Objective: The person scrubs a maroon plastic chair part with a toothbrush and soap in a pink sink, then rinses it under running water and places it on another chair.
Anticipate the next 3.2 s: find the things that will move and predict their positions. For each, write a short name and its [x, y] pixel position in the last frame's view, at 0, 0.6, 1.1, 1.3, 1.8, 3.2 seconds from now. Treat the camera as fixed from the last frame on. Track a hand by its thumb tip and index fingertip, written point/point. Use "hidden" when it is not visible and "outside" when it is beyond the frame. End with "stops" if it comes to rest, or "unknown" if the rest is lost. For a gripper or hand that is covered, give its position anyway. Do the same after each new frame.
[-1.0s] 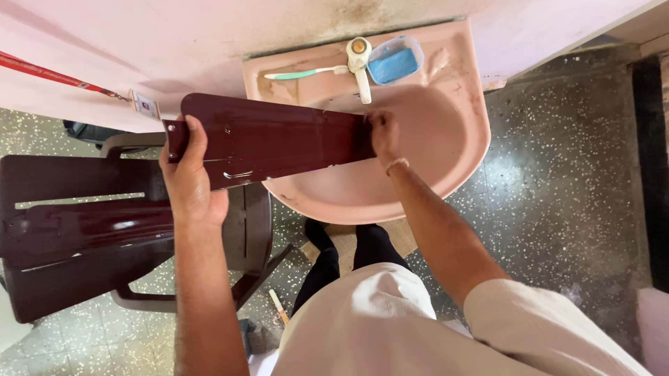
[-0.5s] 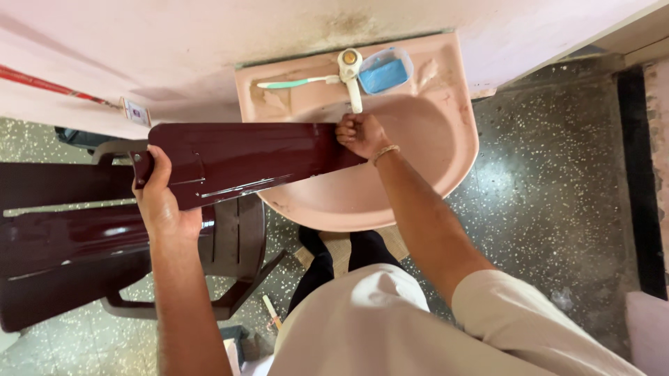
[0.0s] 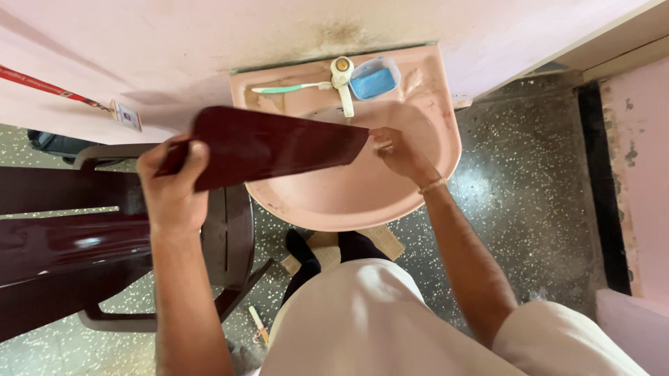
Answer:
maroon tapered blade-shaped panel: [270, 146] [353, 150] [281, 159] [272, 159] [211, 124] [25, 255]
left hand: [206, 146]/[205, 145] [374, 173]/[388, 144] [264, 155]/[249, 173] [240, 152]/[239, 160] [142, 153]/[137, 165] [5, 269]/[3, 267]
right hand: [370, 152]/[366, 134] [377, 159]/[385, 142] [345, 182]/[325, 146] [341, 189]/[325, 154] [377, 184]/[371, 181] [330, 117]/[325, 116]

